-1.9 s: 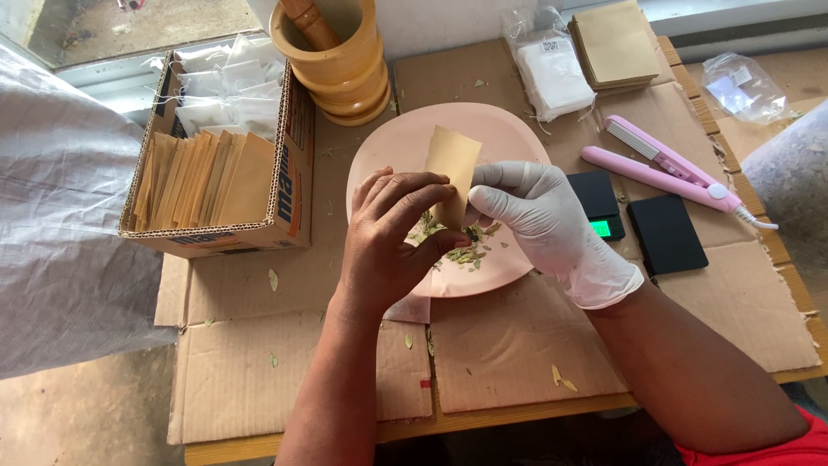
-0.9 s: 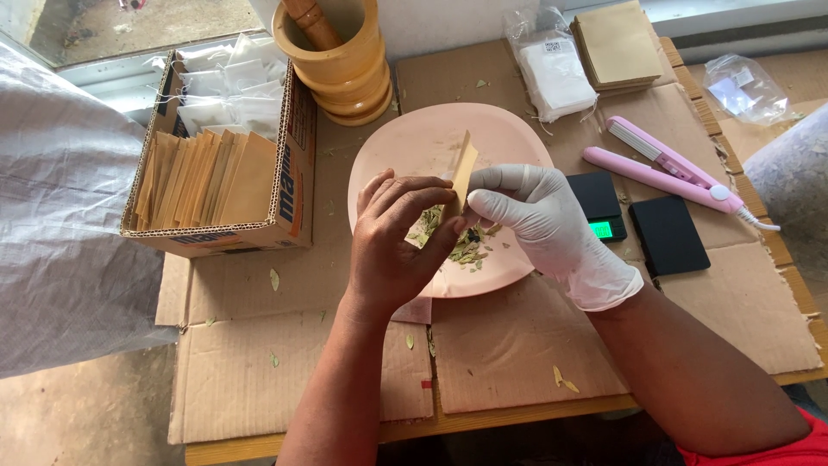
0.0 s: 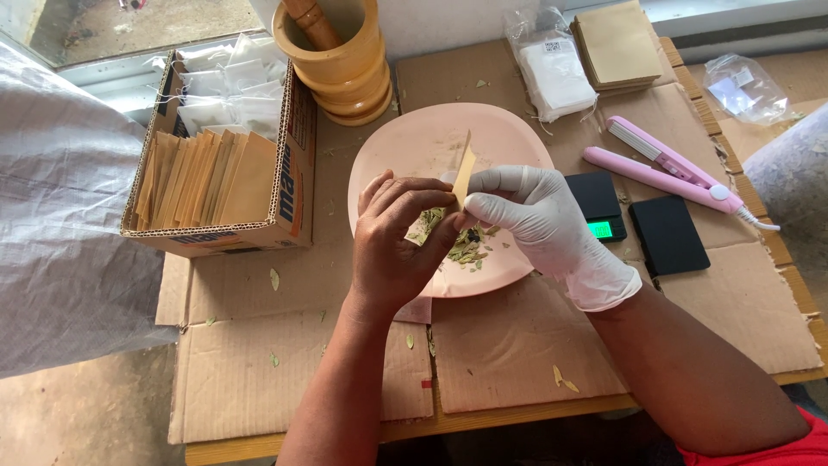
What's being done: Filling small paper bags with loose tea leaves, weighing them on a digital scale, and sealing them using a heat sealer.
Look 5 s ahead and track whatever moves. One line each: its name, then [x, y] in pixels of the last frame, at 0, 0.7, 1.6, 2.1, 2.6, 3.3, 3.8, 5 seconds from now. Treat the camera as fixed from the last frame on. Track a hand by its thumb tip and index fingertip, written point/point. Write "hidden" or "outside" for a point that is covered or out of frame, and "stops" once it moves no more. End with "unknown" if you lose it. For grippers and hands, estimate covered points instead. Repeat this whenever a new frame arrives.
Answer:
right hand: [465, 200]/[462, 187] [465, 199]/[463, 189] [465, 201]/[459, 194] [457, 204]/[457, 194] [457, 202]/[456, 196] [459, 202]/[456, 200] [458, 201]/[455, 201] [452, 204]/[449, 204]

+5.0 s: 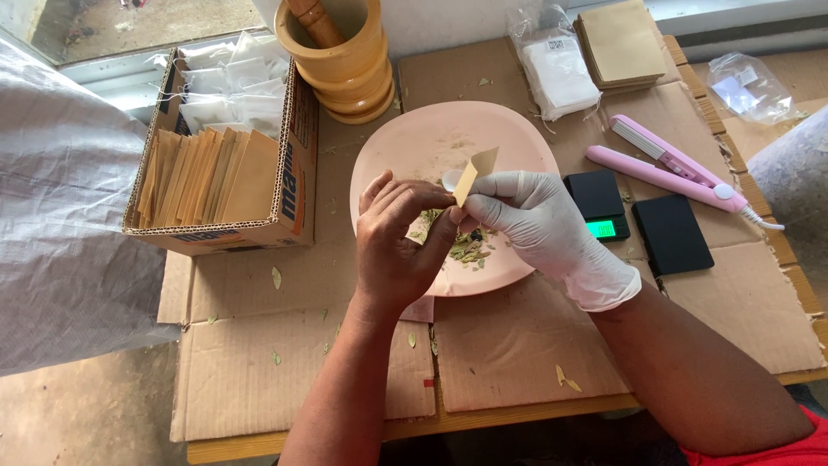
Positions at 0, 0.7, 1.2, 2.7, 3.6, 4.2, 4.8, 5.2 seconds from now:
small brown paper pouch: [474, 173] [477, 170] [477, 165] [439, 209] [450, 212] [448, 208] [441, 206] [446, 214]
left hand: [459, 206]/[453, 207] [453, 204]/[453, 207] [452, 202]/[459, 204] [450, 209]/[455, 155] [461, 210]/[466, 160] [465, 214]/[452, 160] [446, 225]/[433, 147] [432, 243]/[456, 157]
right hand: [455, 203]/[453, 203] [459, 202]/[457, 195] [458, 210]/[461, 192] [462, 212]/[444, 203] [475, 221]/[449, 208] [473, 204]/[478, 189] [469, 209]/[453, 198] [463, 212]/[456, 210]

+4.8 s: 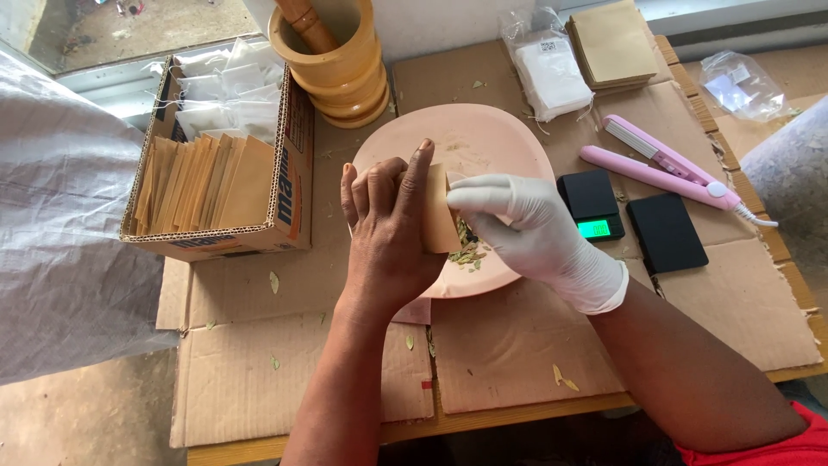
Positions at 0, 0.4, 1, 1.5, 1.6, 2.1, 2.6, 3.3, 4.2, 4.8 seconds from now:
small brown paper pouch: [435, 208] [440, 216] [435, 197] [436, 211] [436, 212] [427, 202] [419, 197] [416, 207] [427, 206] [438, 241]
left hand: [440, 227]/[425, 150] [427, 246]/[449, 160] [392, 222]/[426, 167] [394, 215]/[430, 166] [395, 215]/[431, 169] [369, 214]/[397, 161] [339, 180]/[355, 142] [387, 209]/[366, 144] [403, 225]/[364, 145] [427, 249]/[461, 188]
right hand: [462, 211]/[446, 201] [457, 214]/[450, 212] [464, 201]/[466, 204] [447, 219]/[436, 204] [445, 221]/[435, 196] [447, 209]/[431, 186] [452, 209]/[433, 193] [447, 229]/[458, 148] [458, 203]/[474, 136] [482, 229]/[442, 183]

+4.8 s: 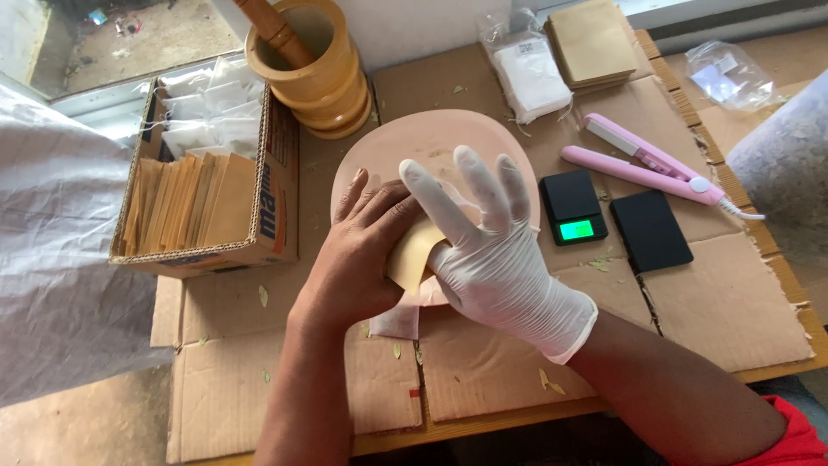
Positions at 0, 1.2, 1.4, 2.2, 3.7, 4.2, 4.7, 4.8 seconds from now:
small brown paper pouch: [414, 251] [406, 223] [407, 221] [405, 222] [399, 212] [387, 215] stops
left hand: [406, 259]/[433, 198] [408, 239]/[437, 185] [408, 250]/[440, 187] [416, 235]/[433, 195] [409, 229]/[422, 169] [403, 220]/[421, 182] stops
right hand: [457, 237]/[413, 194] [417, 230]/[433, 231] [417, 224]/[425, 224] [410, 228]/[416, 228] [419, 237]/[423, 235] [412, 250]/[392, 230] stops

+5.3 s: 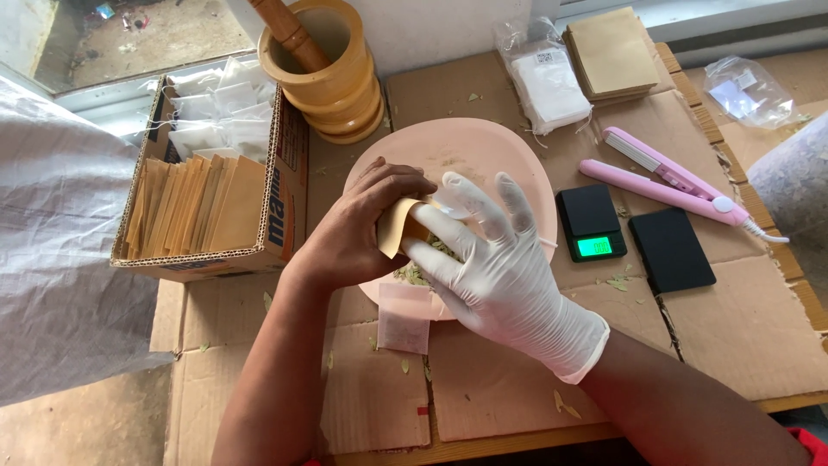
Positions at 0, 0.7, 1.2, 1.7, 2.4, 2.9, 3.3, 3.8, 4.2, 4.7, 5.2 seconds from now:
small brown paper pouch: [399, 223] [397, 218] [387, 206] [391, 205] [387, 194] [395, 193] [400, 194] [402, 194] [401, 195] [404, 196] [412, 203]
filled white tea bag: [404, 318] [404, 318] [404, 318] [412, 328] [455, 220] [456, 211] [452, 205] [452, 207] [448, 209] [452, 210] [460, 219]
left hand: [420, 244]/[433, 190] [420, 233]/[425, 187] [406, 230]/[407, 170] [406, 230]/[411, 169] [402, 207]/[396, 154] [410, 204]/[403, 149] [413, 203]/[404, 148] [407, 215]/[407, 146] [398, 222]/[409, 148] [402, 225]/[412, 150] [415, 229]/[421, 161]
right hand: [423, 266]/[408, 245] [439, 281]/[417, 250] [390, 313]/[388, 272] [404, 307]/[389, 287] [481, 197]/[484, 191] [483, 190]/[486, 187] [488, 187]/[488, 189] [487, 191]/[487, 192] [484, 190]/[484, 190] [483, 192]/[485, 191] [463, 210]/[478, 205]

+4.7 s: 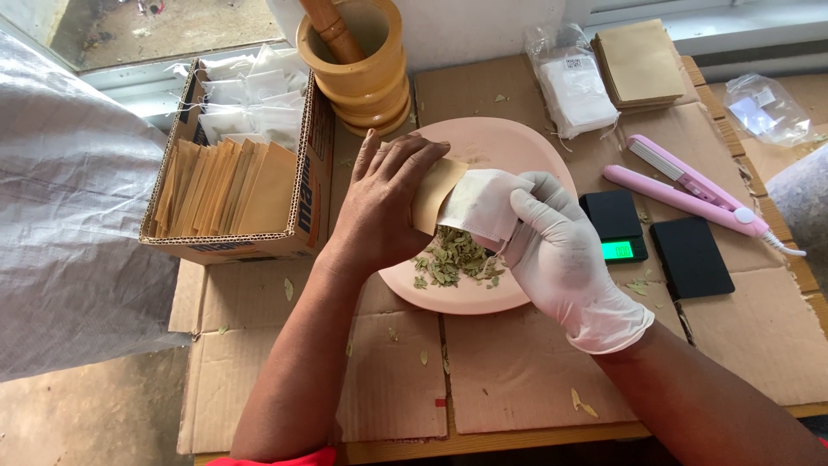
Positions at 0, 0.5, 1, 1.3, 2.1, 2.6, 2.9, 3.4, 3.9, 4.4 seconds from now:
small brown paper pouch: [435, 190] [442, 197] [441, 205] [436, 207] [449, 226] [460, 171] [453, 169] [440, 186] [430, 188] [438, 191]
filled white tea bag: [481, 206] [487, 216] [478, 223] [470, 230] [470, 249] [508, 216] [512, 223] [473, 242] hidden hidden
left hand: [430, 218]/[448, 145] [441, 224]/[455, 156] [437, 227]/[459, 165] [434, 231]/[459, 169] [438, 237]/[477, 208] [448, 178]/[436, 133] [408, 165]/[420, 126] [418, 158]/[419, 124] [400, 162]/[407, 128] [410, 163]/[420, 129]
right hand: [516, 190]/[517, 189] [493, 207]/[507, 203] [500, 201]/[507, 161] [474, 295]/[454, 218] [474, 237]/[453, 230] [493, 204]/[493, 186] [504, 197]/[489, 179] [491, 233]/[470, 229] [479, 227]/[472, 213] [482, 231]/[463, 191]

